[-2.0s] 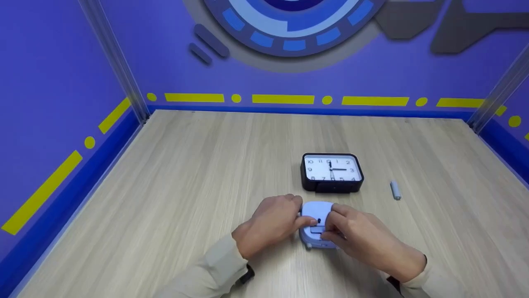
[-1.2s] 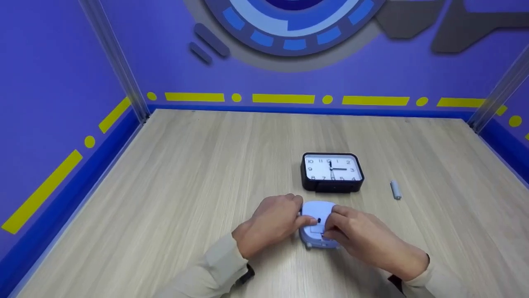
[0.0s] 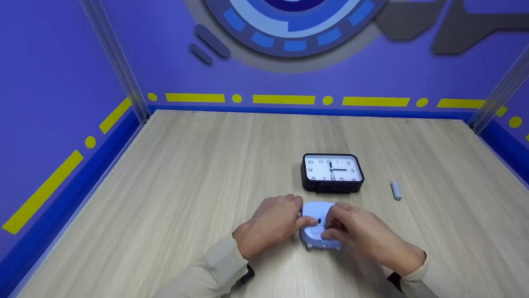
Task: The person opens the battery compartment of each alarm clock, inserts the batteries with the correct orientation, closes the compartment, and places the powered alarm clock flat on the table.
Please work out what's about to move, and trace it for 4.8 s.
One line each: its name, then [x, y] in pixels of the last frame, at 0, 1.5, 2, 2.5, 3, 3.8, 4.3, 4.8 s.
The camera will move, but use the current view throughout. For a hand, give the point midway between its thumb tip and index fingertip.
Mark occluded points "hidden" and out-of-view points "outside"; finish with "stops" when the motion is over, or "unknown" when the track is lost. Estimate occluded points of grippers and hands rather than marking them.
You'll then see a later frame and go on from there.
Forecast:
left hand: [309, 221] [307, 214] [309, 219] [313, 216] [319, 213] [315, 215] [315, 220] [314, 222]
right hand: [328, 234] [338, 212] [337, 209] [342, 217] [333, 219] [337, 219] [334, 212] [330, 207]

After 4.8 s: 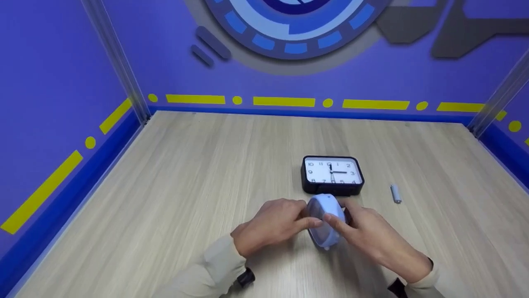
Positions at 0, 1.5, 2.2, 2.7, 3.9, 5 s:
light blue alarm clock: [326, 221] [324, 225] [323, 227] [322, 228] [317, 224] [301, 211]
left hand: [314, 224] [306, 227] [305, 224] [305, 227] [300, 226] [287, 214]
right hand: [330, 210] [346, 227] [348, 231] [346, 234] [339, 232] [320, 217]

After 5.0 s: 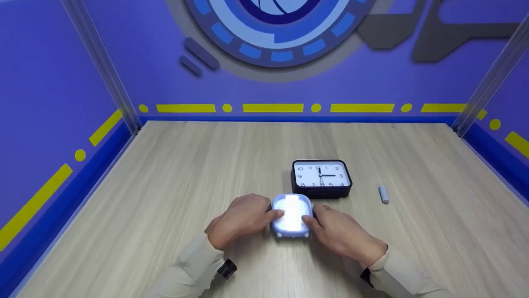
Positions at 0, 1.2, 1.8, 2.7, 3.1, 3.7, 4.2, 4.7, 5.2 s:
light blue alarm clock: [291, 215] [265, 195] [250, 185] [241, 179] stops
left hand: [277, 219] [252, 200] [239, 191] [229, 187] [228, 187] [223, 180] [248, 180] [290, 184] [300, 187]
right hand: [310, 220] [284, 201] [269, 190] [260, 186] [262, 188] [278, 189] [306, 187] [338, 167] [353, 175]

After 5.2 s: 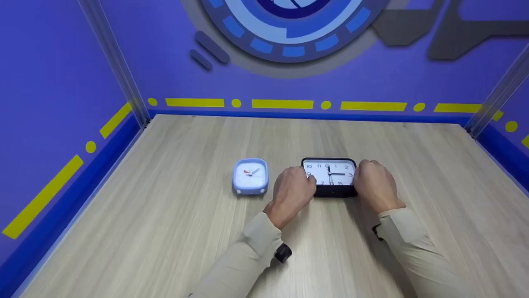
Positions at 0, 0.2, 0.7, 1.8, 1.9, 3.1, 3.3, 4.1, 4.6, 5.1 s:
black rectangular alarm clock: [331, 176] [330, 177] [331, 177] [325, 186] [325, 187] [324, 202] [322, 206] [317, 214] stops
left hand: [309, 185] [309, 186] [306, 185] [298, 188] [297, 192] [296, 205] [294, 210] [284, 215] stops
right hand: [364, 174] [361, 176] [362, 177] [359, 188] [359, 190] [359, 205] [358, 208] [352, 215] stops

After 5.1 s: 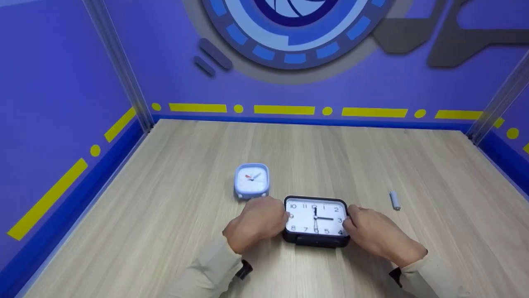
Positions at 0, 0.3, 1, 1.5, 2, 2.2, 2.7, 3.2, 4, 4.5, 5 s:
black rectangular alarm clock: [316, 221] [316, 221] [318, 220] [319, 219] [318, 216] [318, 215] [321, 213] stops
left hand: [283, 220] [283, 220] [288, 219] [290, 215] [290, 212] [292, 210] [296, 205] [300, 200] [308, 204] stops
right hand: [351, 224] [350, 224] [350, 225] [352, 225] [351, 225] [353, 224] [356, 222] [351, 224] [345, 218] [342, 216] [339, 215]

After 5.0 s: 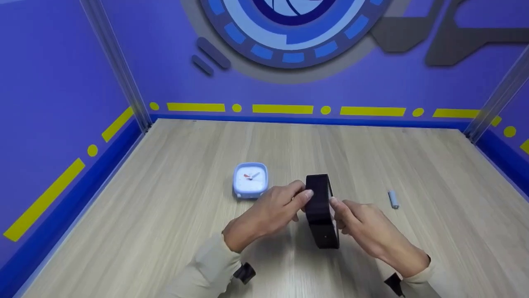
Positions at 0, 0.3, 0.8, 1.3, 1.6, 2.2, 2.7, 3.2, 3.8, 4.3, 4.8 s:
black rectangular alarm clock: [322, 211] [322, 211] [319, 215] [320, 216] [321, 217] [321, 216] [321, 216] [325, 217] [328, 217] stops
left hand: [312, 202] [313, 204] [314, 204] [315, 204] [315, 206] [314, 210] [309, 215] [309, 219] [313, 222] [314, 223] [309, 232]
right hand: [338, 214] [338, 212] [333, 217] [334, 216] [334, 216] [336, 217] [340, 214] [347, 207] [352, 203] [355, 207] [358, 210]

